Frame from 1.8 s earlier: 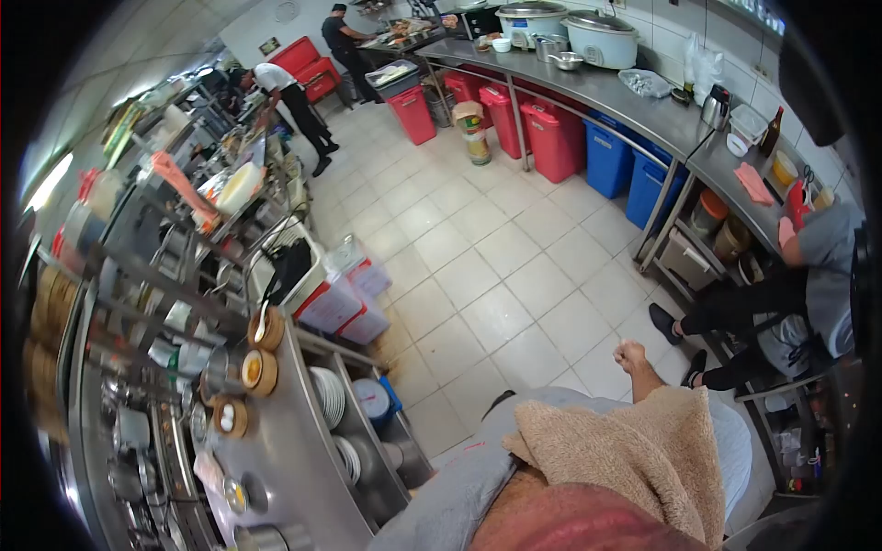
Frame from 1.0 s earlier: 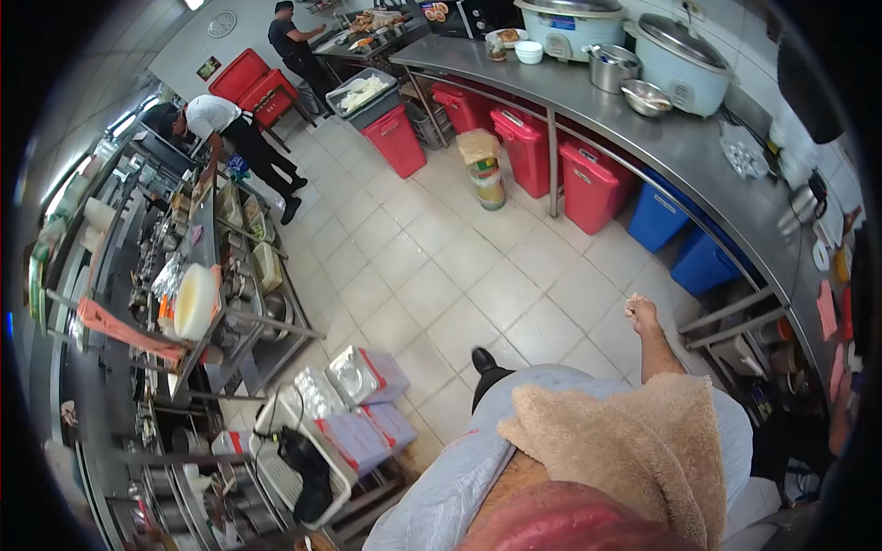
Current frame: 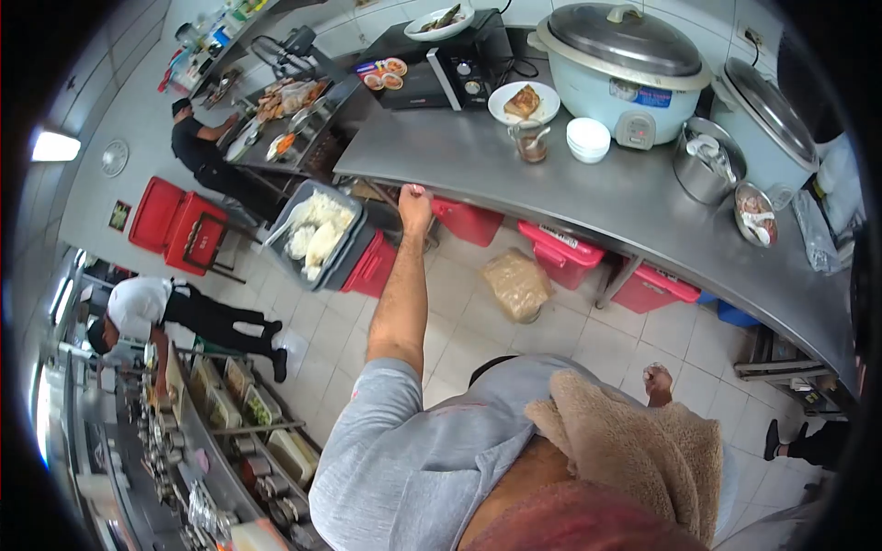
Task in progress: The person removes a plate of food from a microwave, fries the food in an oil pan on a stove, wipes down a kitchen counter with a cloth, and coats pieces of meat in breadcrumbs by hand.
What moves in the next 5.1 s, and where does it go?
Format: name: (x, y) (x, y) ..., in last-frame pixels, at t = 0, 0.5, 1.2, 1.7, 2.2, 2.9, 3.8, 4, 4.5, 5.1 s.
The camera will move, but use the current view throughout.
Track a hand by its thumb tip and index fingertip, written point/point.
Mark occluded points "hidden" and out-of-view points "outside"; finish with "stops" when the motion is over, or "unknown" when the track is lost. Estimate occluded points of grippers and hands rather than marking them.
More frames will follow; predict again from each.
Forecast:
black microwave door: (408, 83) (404, 80) (409, 80) (404, 84) (368, 114) (339, 107) stops
left hand: (428, 192)/(422, 191) (451, 77)/(428, 74) (457, 77)/(434, 75) (447, 88)/(421, 88) (354, 141)/(343, 143) (417, 91)/(418, 89) (415, 69)/(406, 71) (417, 69)/(411, 73) (420, 75)/(416, 75) (418, 76)/(424, 78)
right hand: (652, 366)/(655, 368) (581, 407)/(577, 411) (560, 402)/(553, 408) (575, 408)/(568, 415) (594, 380)/(590, 386) (555, 339)/(550, 346) (556, 326)/(551, 329) (566, 338)/(558, 338) (554, 309)/(550, 311) (553, 298)/(555, 298)

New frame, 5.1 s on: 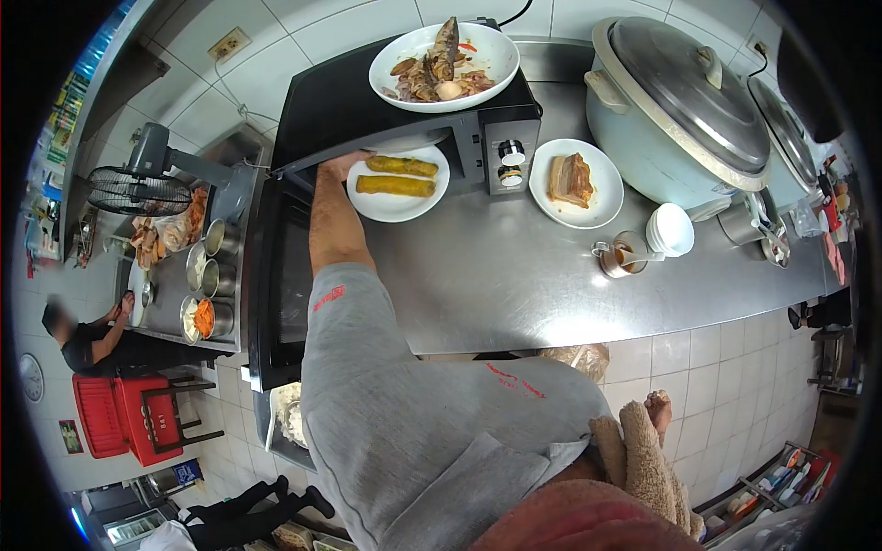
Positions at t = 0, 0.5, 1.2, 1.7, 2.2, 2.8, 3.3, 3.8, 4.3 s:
black microwave door: (283, 282) (283, 282) (283, 282) (298, 292) (394, 255) (390, 193) (402, 193) hidden hidden
round white plate: (398, 183) (397, 222) (511, 264) (544, 284) (544, 284) (544, 284) (556, 275) (588, 314) (759, 428)
thin greenish-yellow spring roll: (401, 165) (405, 212) (508, 255) (546, 279) (546, 279) (546, 279) (563, 264) (596, 309) (769, 430)
thick yellow spring roll: (394, 186) (386, 229) (522, 280) (547, 283) (547, 283) (547, 283) (558, 274) (590, 308) (757, 424)
left hand: (375, 156)/(378, 153) (389, 187)/(400, 181) (470, 263)/(460, 251) (231, 385)/(248, 359) (460, 270)/(445, 262) (482, 185)/(463, 174) (505, 276)/(498, 264) (538, 318)/(537, 306) (748, 408)/(748, 400)
right hand: (656, 395)/(660, 395) (655, 390)/(659, 389) (665, 398)/(669, 401) (669, 420)/(673, 421) (675, 420)/(680, 421) (651, 445)/(653, 445) (651, 455)/(649, 460) (669, 494)/(673, 496) (690, 526)/(692, 527)

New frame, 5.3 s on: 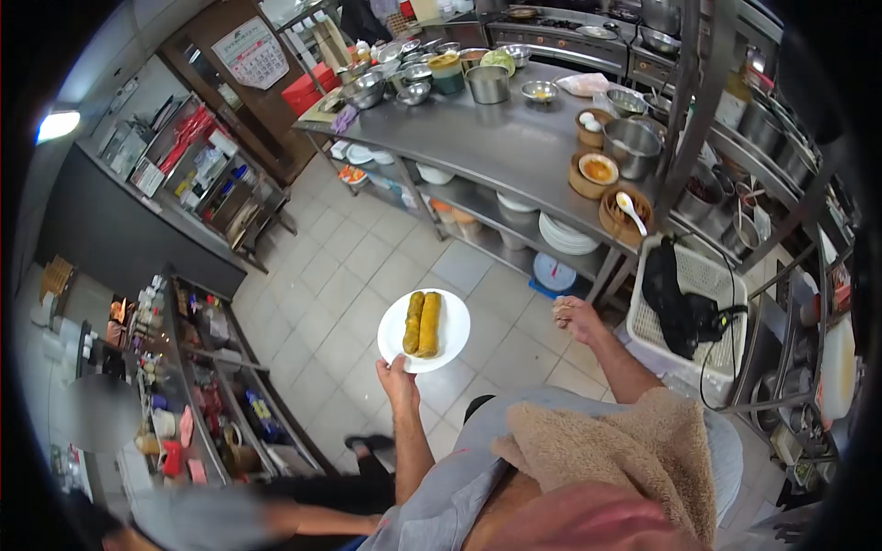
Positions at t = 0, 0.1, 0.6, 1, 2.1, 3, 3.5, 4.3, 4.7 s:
round white plate: (423, 329) (413, 293) (414, 150) (393, 129) (266, 135) (258, 106) (277, 81) (323, 49) (350, 38)
thin greenish-yellow spring roll: (413, 322) (402, 283) (406, 142) (385, 121) (260, 129) (256, 103) (277, 79) (323, 46) (349, 34)
thick yellow spring roll: (430, 324) (418, 289) (420, 149) (399, 127) (269, 135) (260, 106) (279, 80) (323, 49) (350, 37)
left hand: (401, 355)/(392, 353) (392, 317)/(384, 315) (397, 160)/(395, 160) (377, 141)/(375, 142) (257, 144)/(257, 146) (249, 109)/(251, 111) (270, 82)/(273, 82) (320, 47)/(324, 47) (349, 35)/(352, 35)
right hand: (558, 311)/(556, 302) (542, 283)/(542, 276) (481, 182)/(483, 176) (433, 126)/(435, 123) (278, 128)/(279, 128) (268, 98)/(268, 98) (289, 74)/(290, 74) (334, 46)/(334, 46) (358, 37)/(360, 37)

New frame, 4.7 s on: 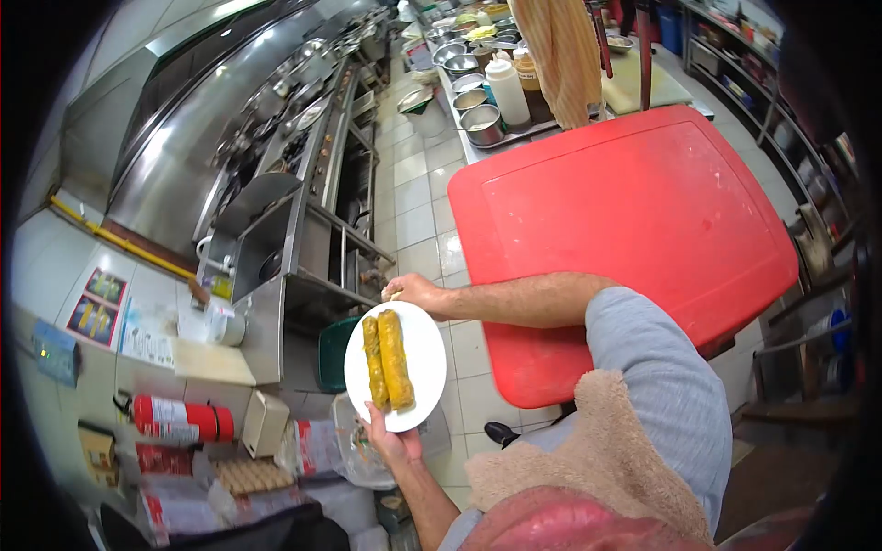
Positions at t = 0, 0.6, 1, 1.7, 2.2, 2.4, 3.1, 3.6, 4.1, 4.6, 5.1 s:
round white plate: (395, 366) (354, 237) (338, 181) (327, 133) (308, 127) stops
thin greenish-yellow spring roll: (375, 361) (340, 228) (327, 175) (318, 130) (303, 126) (299, 125) (299, 123) (297, 120) (283, 118) (229, 165) (230, 176)
thick yellow spring roll: (395, 360) (363, 234) (345, 180) (333, 132) (311, 126) stops
left hand: (365, 407)/(366, 389) (316, 249)/(323, 241) (310, 189)/(313, 188) (309, 138)/(311, 141) (298, 129)/(298, 132) (295, 127)/(295, 130) (298, 125)/(293, 128) (296, 120)/(292, 122) (282, 114)/(279, 115) (231, 161)/(225, 162) (235, 179)/(232, 184)
right hand: (388, 304)/(386, 302) (370, 195)/(369, 195) (349, 153)/(349, 152) (350, 113)/(350, 112) (344, 100)/(343, 99) (349, 97)/(349, 96) (351, 93)/(351, 93) (355, 94)/(355, 94) (353, 97)/(352, 97) (338, 106)/(338, 106) (339, 104)/(339, 104)

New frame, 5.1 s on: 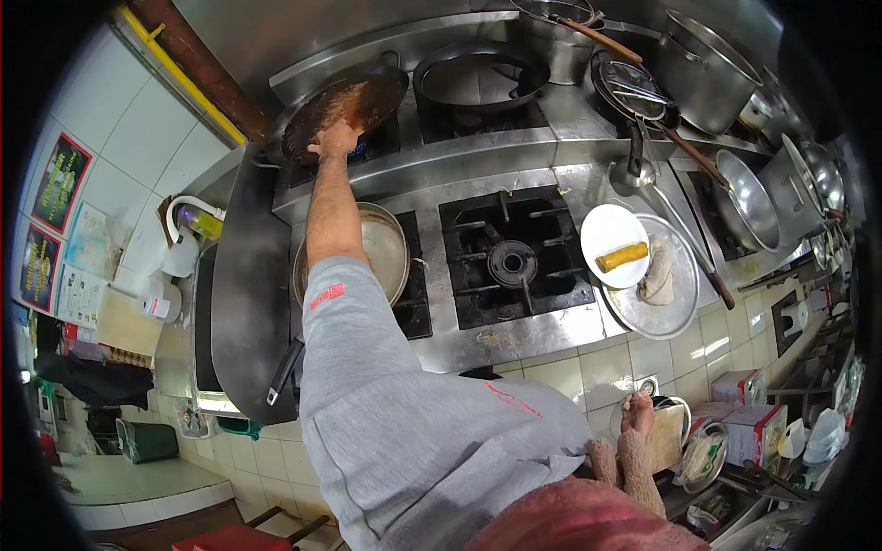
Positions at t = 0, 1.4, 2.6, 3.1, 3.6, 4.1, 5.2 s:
thick yellow spring roll: (622, 256) (579, 186) (363, 100) stops
left hand: (349, 129)/(342, 123) (589, 190)/(580, 162) (471, 294)/(462, 270) (428, 375)/(418, 372) (418, 368)/(418, 363) stops
right hand: (638, 393)/(641, 391) (655, 413)/(657, 412) (631, 420)/(634, 420) (640, 444)/(644, 442) (645, 449)/(639, 448) (643, 445)/(638, 444) (638, 459)/(639, 456)

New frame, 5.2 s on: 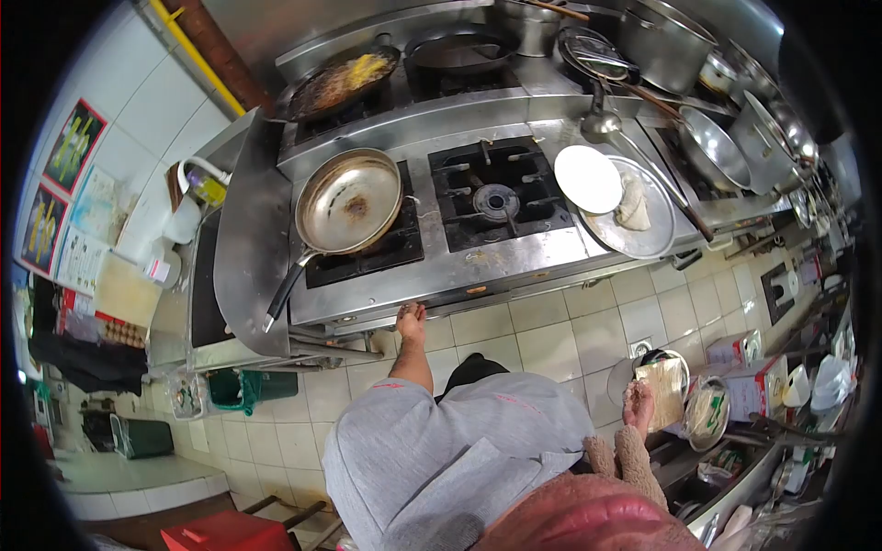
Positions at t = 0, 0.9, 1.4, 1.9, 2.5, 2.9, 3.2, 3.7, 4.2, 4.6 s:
stove burner knob: (411, 310) (477, 290) (477, 290) (477, 290) (477, 290) (477, 290) (477, 290) (477, 290) hidden hidden
bunch of foil-wrapped rolls: hidden hidden outside outside outside outside (703, 527) (652, 272) (284, 96) (294, 96)
left hand: (414, 304)/(409, 303) (481, 342)/(474, 340) (663, 413)/(665, 406) outside (693, 550)/(706, 549) outside/(699, 549) (697, 534)/(700, 525) (643, 309)/(643, 259) (280, 112)/(276, 101) (286, 107)/(285, 102)
right hand: (640, 384)/(641, 382) (637, 431)/(635, 438) (531, 528)/(531, 531) (478, 545)/(479, 547) (512, 541)/(513, 545) (511, 544)/(512, 544) outside (575, 518)/(572, 519) (564, 431)/(560, 434) (554, 445)/(555, 445)

